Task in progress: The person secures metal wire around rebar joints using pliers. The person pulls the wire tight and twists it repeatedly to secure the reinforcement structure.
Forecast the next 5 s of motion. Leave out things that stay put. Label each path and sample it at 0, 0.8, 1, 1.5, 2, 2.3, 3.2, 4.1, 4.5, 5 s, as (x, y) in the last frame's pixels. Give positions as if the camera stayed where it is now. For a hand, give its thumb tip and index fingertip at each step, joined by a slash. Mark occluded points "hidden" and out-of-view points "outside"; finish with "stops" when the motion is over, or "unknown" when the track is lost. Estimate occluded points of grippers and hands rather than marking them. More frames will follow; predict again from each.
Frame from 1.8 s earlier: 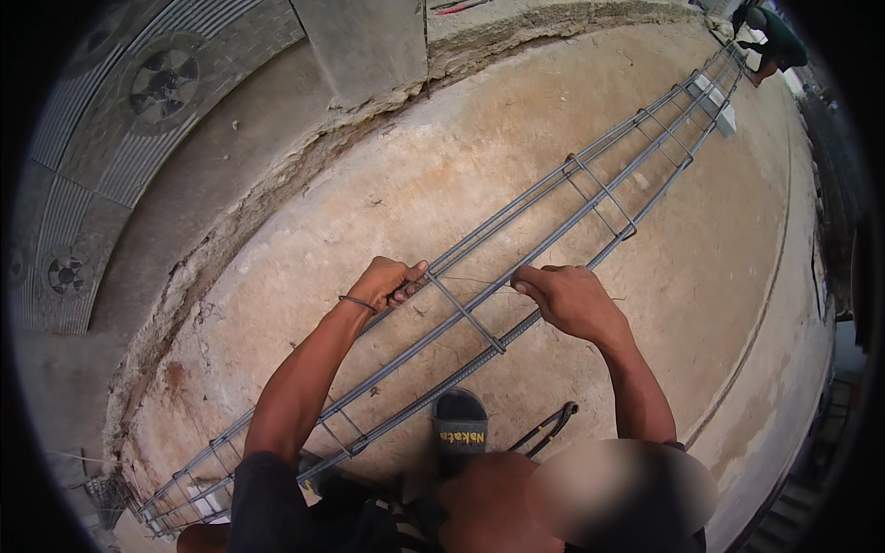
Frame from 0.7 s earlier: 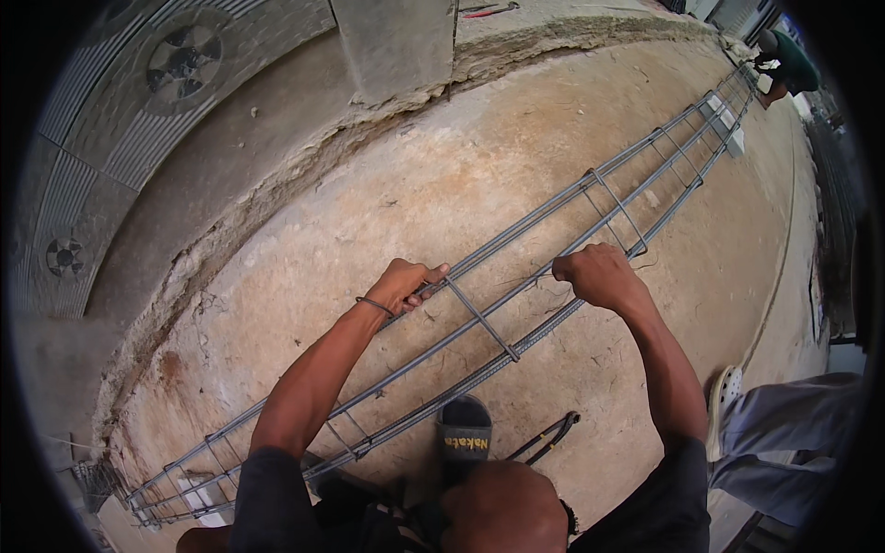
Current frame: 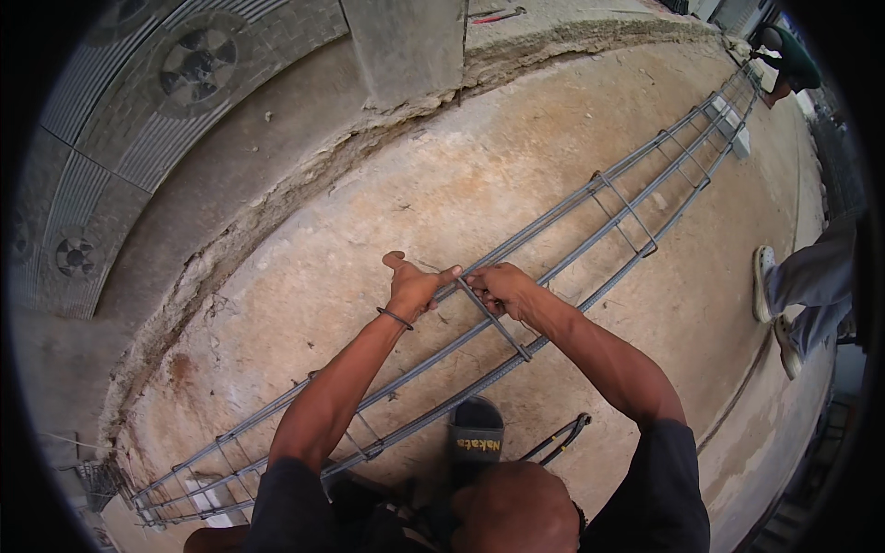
thin metal tie wire: (445, 274) (459, 275) (460, 260) (443, 259) (452, 232) (435, 224) (411, 243) (449, 269) (465, 281) (417, 242)
left hand: (463, 270)/(404, 261) (459, 270)/(446, 279) (454, 272)/(444, 277) (453, 278)/(461, 273) (467, 276)/(473, 266) (466, 278)/(465, 266) (439, 276)/(440, 274) (450, 288)/(451, 268) (456, 290)/(460, 277) (453, 277)/(450, 277)
right hand: (471, 277)/(465, 284) (472, 280)/(474, 283) (461, 263)/(468, 256) (436, 249)/(447, 248) (464, 237)/(446, 209) (472, 224)/(453, 188) (470, 264)/(474, 265) (455, 252)/(460, 244) (479, 292)/(478, 282) (469, 287)/(474, 283)

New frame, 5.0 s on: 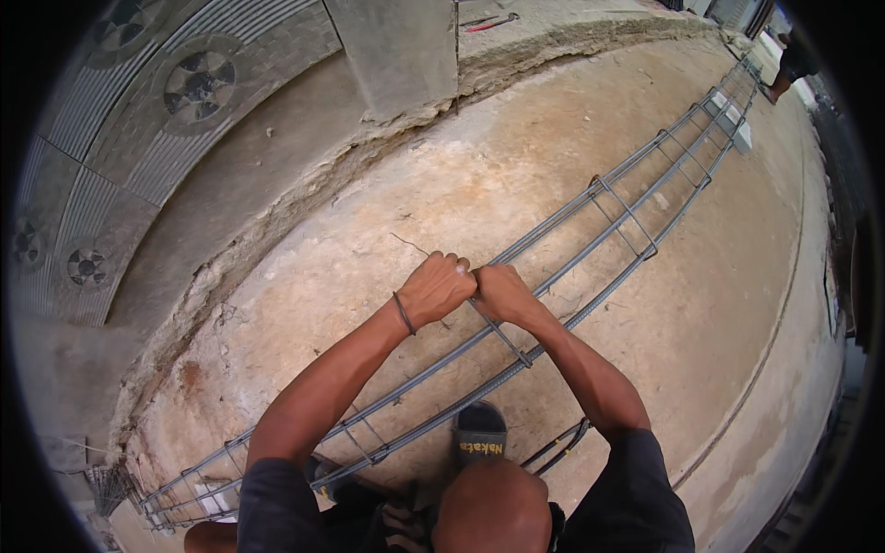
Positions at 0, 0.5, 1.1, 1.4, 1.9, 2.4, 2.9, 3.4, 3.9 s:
blue-handled pincer pliers: (563, 444) (563, 444) (563, 444) (563, 444) (563, 444) (563, 444) (563, 444) (563, 444) (524, 461)
thin metal tie wire: (419, 249) (434, 251) (436, 252) (483, 251) (500, 249) (464, 283) (467, 281) (477, 249) (477, 250)
left hand: (455, 282)/(451, 282) (459, 274)/(451, 270) (461, 290)/(462, 283) (461, 295)/(461, 280) (459, 288)/(463, 279) (462, 282)/(462, 276) (467, 291)/(463, 279) (468, 278)/(463, 276) (442, 272)/(443, 260)
right hand: (472, 292)/(476, 288) (472, 287)/(478, 287) (472, 291)/(472, 285) (472, 293)/(470, 287) (473, 287)/(479, 276) (486, 298)/(484, 289) (497, 289)/(484, 279) (548, 453)/(563, 451) (567, 482)/(568, 469)

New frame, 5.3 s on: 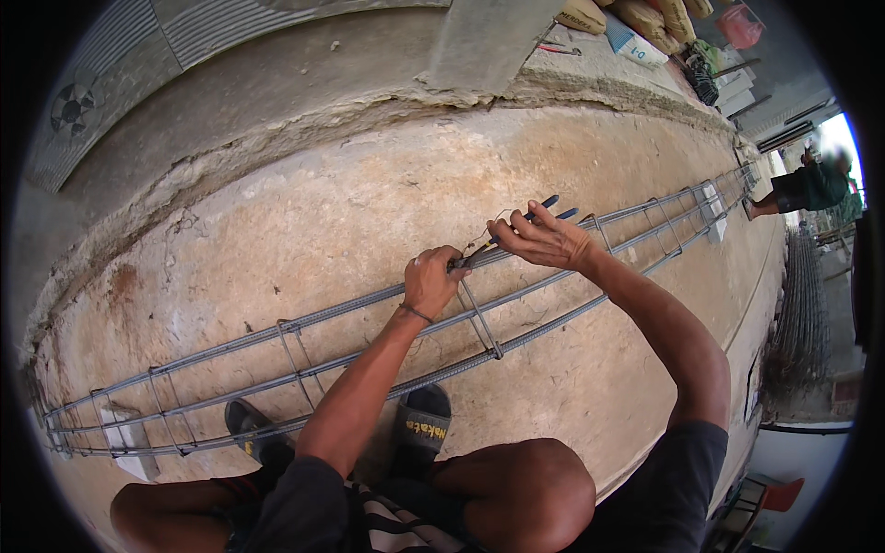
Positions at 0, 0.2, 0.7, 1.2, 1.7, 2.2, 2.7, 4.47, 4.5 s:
blue-handled pincer pliers: (501, 238) (502, 238) (504, 232) (509, 229) (512, 233) (497, 239) (501, 199) (515, 230) (516, 230)
left hand: (466, 270)/(459, 259) (468, 271)/(458, 258) (466, 269)/(457, 254) (506, 269)/(489, 222) (519, 248)/(506, 236) (472, 257)/(451, 200) (521, 229)/(503, 224) (524, 251)/(510, 227) (525, 250)/(511, 226)
right hand: (515, 235)/(493, 227) (515, 231)/(493, 224) (522, 234)/(513, 224) (523, 228)/(525, 218) (533, 222)/(523, 203) (532, 219)/(531, 224) (509, 203)/(500, 192) (553, 261)/(547, 242) (550, 257)/(544, 236)

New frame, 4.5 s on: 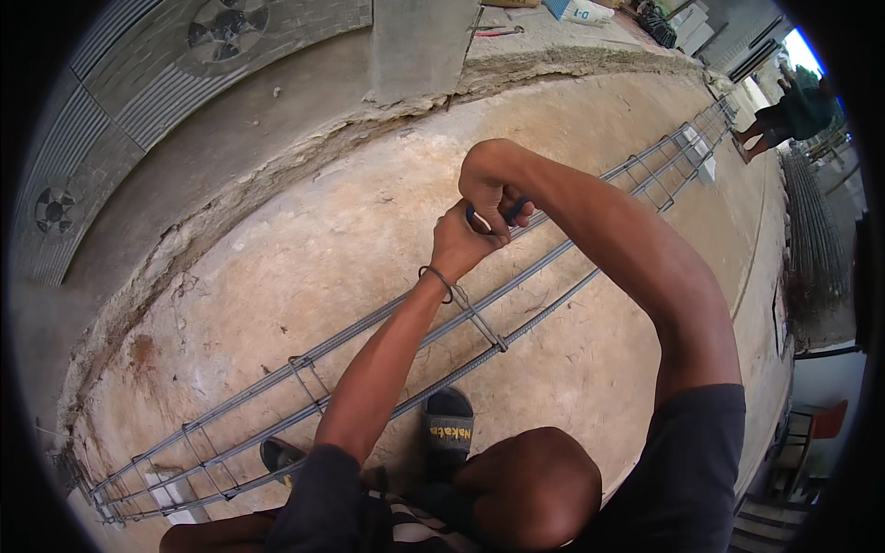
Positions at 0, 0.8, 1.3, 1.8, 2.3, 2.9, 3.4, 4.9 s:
blue-handled pincer pliers: (481, 221) (488, 261) (556, 280) (537, 288) stops
thin metal tie wire: hidden (441, 229) (390, 224) (474, 336) (469, 303) (461, 312) (468, 307) (463, 300)
left hand: (496, 238)/(478, 218) (449, 246)/(436, 255) (400, 246)/(404, 245) (468, 339)/(471, 344) (460, 302)/(459, 292) (442, 312)/(431, 314) (446, 300)/(444, 303) (459, 297)/(468, 291)
right hand: (519, 240)/(510, 220) (507, 259)/(522, 254) (587, 309)/(581, 331) (489, 318)/(489, 287) (528, 309)/(526, 322) (473, 304)/(473, 318) (507, 312)/(502, 309) (458, 315)/(472, 285)

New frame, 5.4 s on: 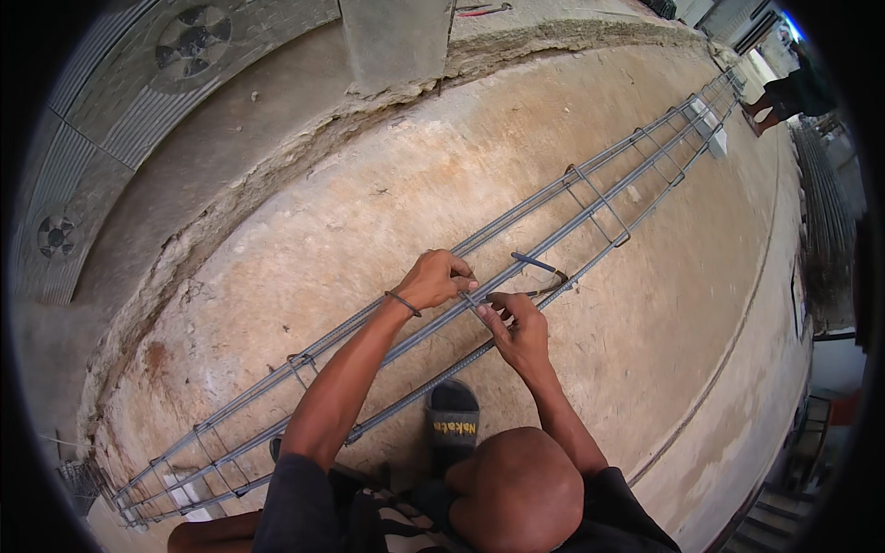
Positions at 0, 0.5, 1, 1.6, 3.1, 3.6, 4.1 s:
blue-handled pincer pliers: (543, 279) (543, 279) (547, 280) (550, 281) (543, 305) (522, 286) (519, 279)
thin metal tie wire: (473, 297) (475, 296) (484, 300) (494, 293) (471, 299) stops
left hand: (477, 285)/(470, 284) (474, 285)/(469, 283) (480, 323)/(487, 314) (483, 305)/(477, 299) (522, 291)/(545, 305) (528, 282)/(538, 284) (529, 279)/(526, 280)
right hand: (486, 307)/(499, 302) (478, 305)/(486, 307) (475, 285)/(477, 279) (539, 269)/(541, 247) (605, 270)/(608, 263) (566, 213)/(565, 209) (554, 209)/(555, 202)

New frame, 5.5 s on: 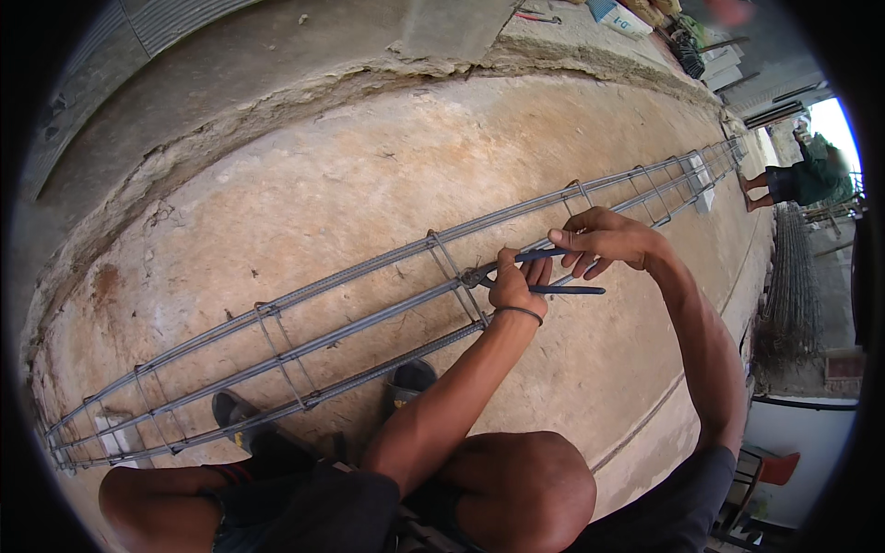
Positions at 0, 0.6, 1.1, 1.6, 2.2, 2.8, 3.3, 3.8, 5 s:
blue-handled pincer pliers: (527, 274) (524, 274) (531, 278) (536, 302) (542, 295) (532, 287) (525, 281) (519, 273) (312, 179)
left hand: (514, 245)/(527, 250) (508, 245)/(513, 254) (507, 250)/(520, 259) (509, 257)/(509, 273) (510, 251)/(510, 271) (511, 252)/(515, 269) (519, 256)/(517, 267) (509, 247)/(514, 252) (272, 240)/(264, 231)
right hand: (556, 237)/(572, 253) (568, 282)/(562, 260) (565, 293)/(559, 280) (559, 336)/(563, 335) (560, 332)/(575, 313) (573, 306)/(570, 284) (569, 290)/(562, 264) (561, 269)/(546, 246) (344, 215)/(347, 198)

